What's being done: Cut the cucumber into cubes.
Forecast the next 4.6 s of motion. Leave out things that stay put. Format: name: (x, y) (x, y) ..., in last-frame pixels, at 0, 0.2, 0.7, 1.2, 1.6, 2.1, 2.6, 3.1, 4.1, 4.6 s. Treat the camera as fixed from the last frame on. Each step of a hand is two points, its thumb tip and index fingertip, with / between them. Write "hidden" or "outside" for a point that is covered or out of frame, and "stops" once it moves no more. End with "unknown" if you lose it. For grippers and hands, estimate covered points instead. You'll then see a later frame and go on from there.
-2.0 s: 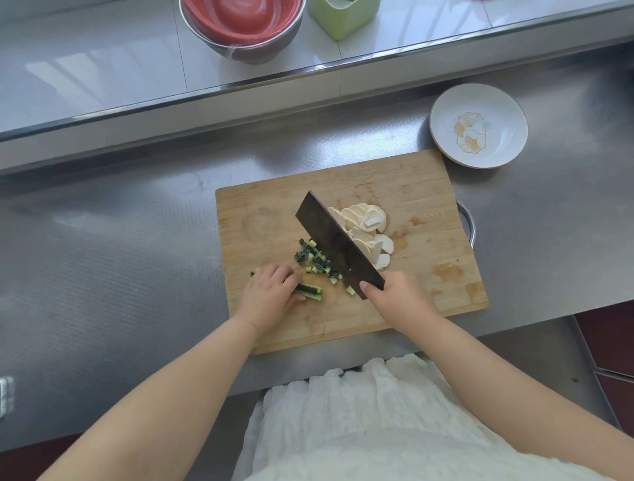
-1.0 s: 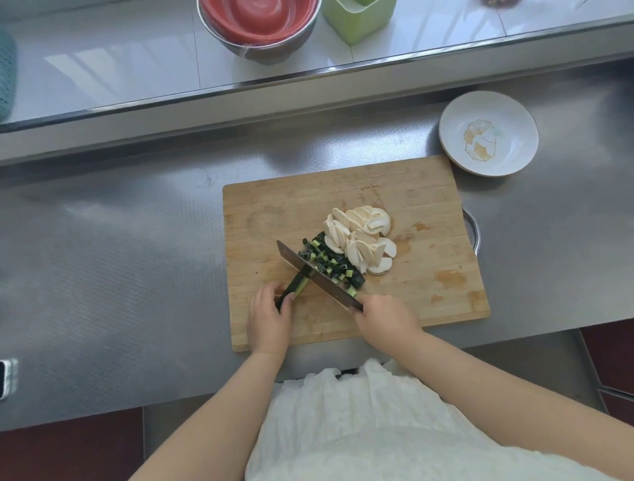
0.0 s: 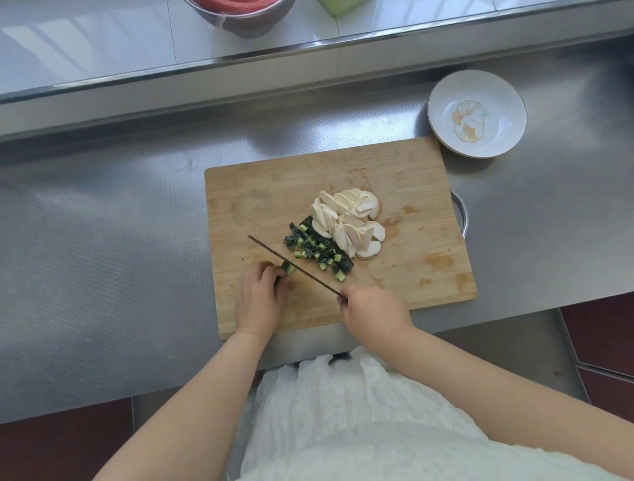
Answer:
cleaver: (297, 268) (290, 272) (296, 272) (287, 277) (285, 280) (288, 277) (306, 270) (300, 270) (286, 275) (289, 274)
bunch of cucumber strips: (283, 273) (283, 271) (286, 271) (278, 275) (278, 278) (277, 277) (275, 285) (274, 286) (281, 281) (282, 280)
left hand: (285, 279)/(280, 273) (279, 277)/(277, 269) (286, 278)/(282, 275) (279, 284)/(276, 278) (276, 284)/(275, 278) (277, 284)/(276, 278) (268, 274)/(269, 274) (278, 297)/(270, 277) (286, 288)/(280, 278) (288, 284)/(281, 271)
right hand: (342, 292)/(346, 298) (342, 298)/(344, 304) (349, 306)/(345, 309) (340, 309)/(335, 310) (341, 314)/(337, 314) (339, 313)/(336, 318) (332, 305)/(343, 320) (330, 301)/(336, 312) (338, 304)/(335, 304) (342, 306)/(338, 308)

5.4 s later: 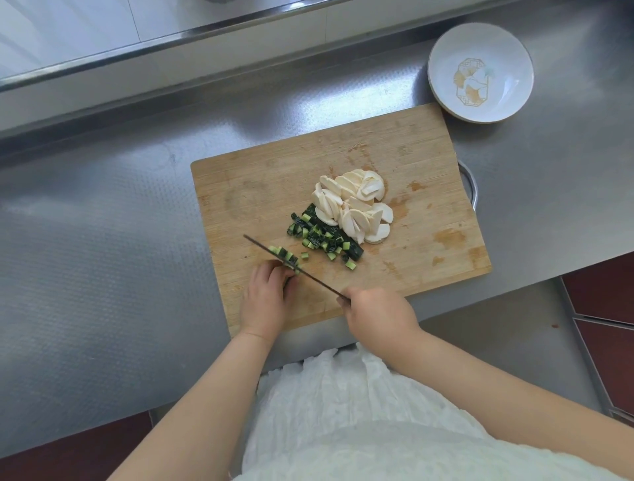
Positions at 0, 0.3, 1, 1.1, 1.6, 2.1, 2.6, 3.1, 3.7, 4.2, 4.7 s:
cleaver: (297, 268) (292, 273) (299, 261) (308, 255) (297, 272) (298, 261) (293, 277) (294, 271) (298, 262) stops
left hand: (293, 281)/(286, 277) (292, 280)/(283, 278) (295, 283)/(284, 279) (294, 290)/(281, 280) (296, 282)/(285, 270) (296, 283)/(287, 279) (288, 293)/(284, 286) (289, 293)/(285, 288) (293, 285)/(289, 279) (290, 298)/(271, 276) (284, 295)/(270, 279)

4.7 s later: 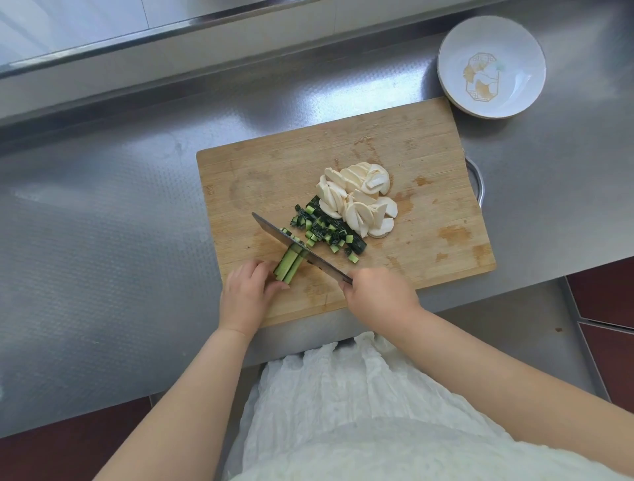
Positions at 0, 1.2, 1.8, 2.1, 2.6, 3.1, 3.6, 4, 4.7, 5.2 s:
cleaver: (301, 249) (296, 259) (299, 253) (290, 264) (302, 248) (290, 268) (294, 254) (289, 268) (285, 267) (290, 274)
left hand: (286, 286)/(272, 270) (293, 277)/(288, 266) (290, 280)/(283, 273) (288, 281)/(284, 273) (291, 277)/(282, 276) (286, 286)/(280, 279) (286, 286)/(280, 283) (283, 287)/(280, 284) (283, 286)/(278, 283) (247, 275)/(253, 270)
right hand: (341, 276)/(351, 290) (341, 287)/(344, 292) (337, 283)/(345, 294) (336, 293)/(340, 298) (331, 282)/(341, 292) (332, 297)/(338, 305) (324, 289)/(332, 296) (328, 300)/(335, 311) (324, 301)/(334, 312) (324, 304)/(336, 318)

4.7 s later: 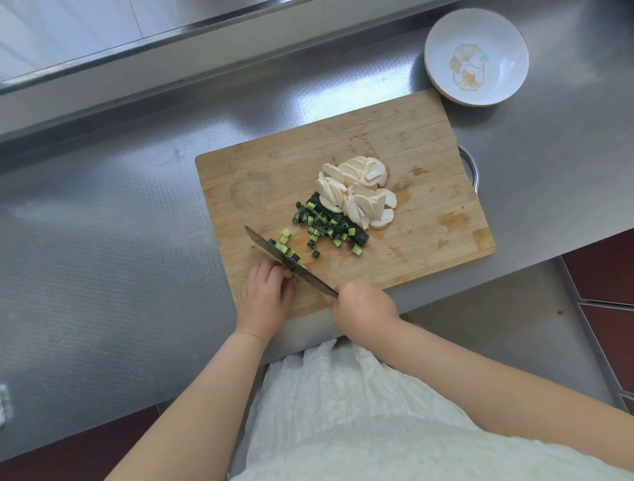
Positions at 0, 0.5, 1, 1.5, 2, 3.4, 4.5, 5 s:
cleaver: (290, 263) (297, 269) (324, 231) (346, 240) (369, 252) (425, 178) (412, 180) (389, 188)
dark green cucumber section: hidden hidden hidden hidden hidden hidden (351, 227) (333, 207)
left hand: (289, 282)/(284, 280) (254, 272)/(260, 267) (283, 258)/(287, 254) (289, 203)/(290, 196) (346, 242)/(339, 246) (350, 224)/(308, 188) (323, 195)/(321, 191) (316, 180)/(312, 165)
right hand: (331, 293)/(342, 303) (332, 296)/(345, 309) (356, 265)/(365, 279) (386, 259)/(386, 258) (388, 263)/(391, 249) (453, 216)/(462, 236) (438, 221)/(443, 242) (420, 232)/(423, 248)

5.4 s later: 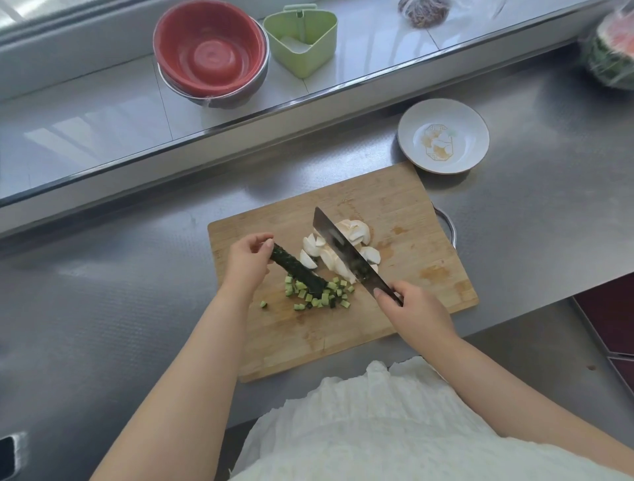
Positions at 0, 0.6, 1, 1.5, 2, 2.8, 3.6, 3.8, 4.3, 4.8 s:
cleaver: (350, 253) (275, 317) (312, 278) (298, 281) (290, 291) (289, 291) (295, 284) (294, 285) (300, 308) (312, 304)
dark green cucumber section: (298, 270) (224, 276) (267, 296) (295, 304) (294, 303) (294, 301) (294, 302) (293, 303) (305, 312) (305, 312)
left hand: (267, 239)/(272, 234) (185, 265)/(198, 257) (233, 274)/(241, 269) (289, 306)/(281, 293) (295, 305)/(291, 307) (294, 305)/(292, 306) (295, 306)/(292, 308) (294, 311)/(291, 310) (321, 276)/(301, 291) (303, 244)/(300, 253)
right hand: (377, 289)/(382, 304) (306, 334)/(312, 339) (335, 303)/(343, 311) (329, 307)/(336, 318) (323, 315)/(330, 323) (325, 315)/(333, 326) (325, 313)/(336, 321) (323, 311)/(335, 320) (329, 328)/(326, 322) (322, 313)/(323, 317)

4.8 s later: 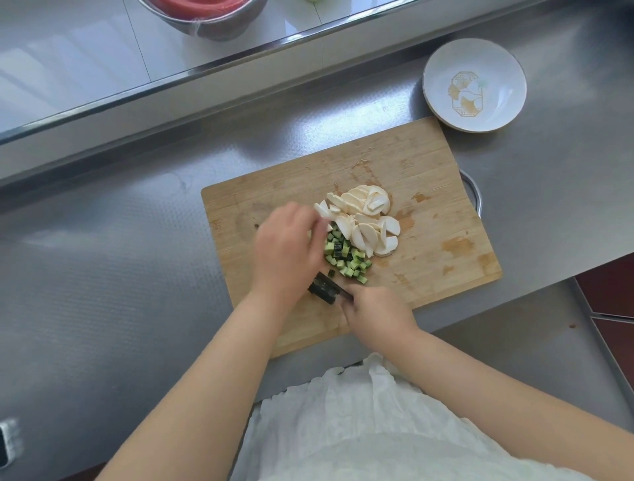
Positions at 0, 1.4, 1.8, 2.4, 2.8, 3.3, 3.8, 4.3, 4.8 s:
cleaver: (329, 282) (301, 272) (292, 269) (297, 271) (305, 261) (285, 287) (310, 291) (331, 277) (351, 227)
dark green cucumber section: (320, 289) (303, 280) (302, 278) (302, 278) (303, 283) (298, 284) (325, 291) (325, 291) (314, 285)
left hand: (327, 216)/(321, 227) (291, 277)/(294, 280) (291, 278)/(294, 281) (295, 279)/(296, 282) (301, 280)/(296, 285) (274, 287)/(275, 281) (333, 263)/(319, 277) (337, 184)/(332, 190) (306, 283)/(309, 265)
right hand: (341, 292)/(341, 295) (341, 299)/(345, 304) (348, 301)/(344, 304) (341, 302)/(341, 303) (339, 292)/(348, 298) (352, 308)/(336, 300) (359, 307)/(346, 296) (351, 290)/(345, 285) (375, 273)/(377, 285)

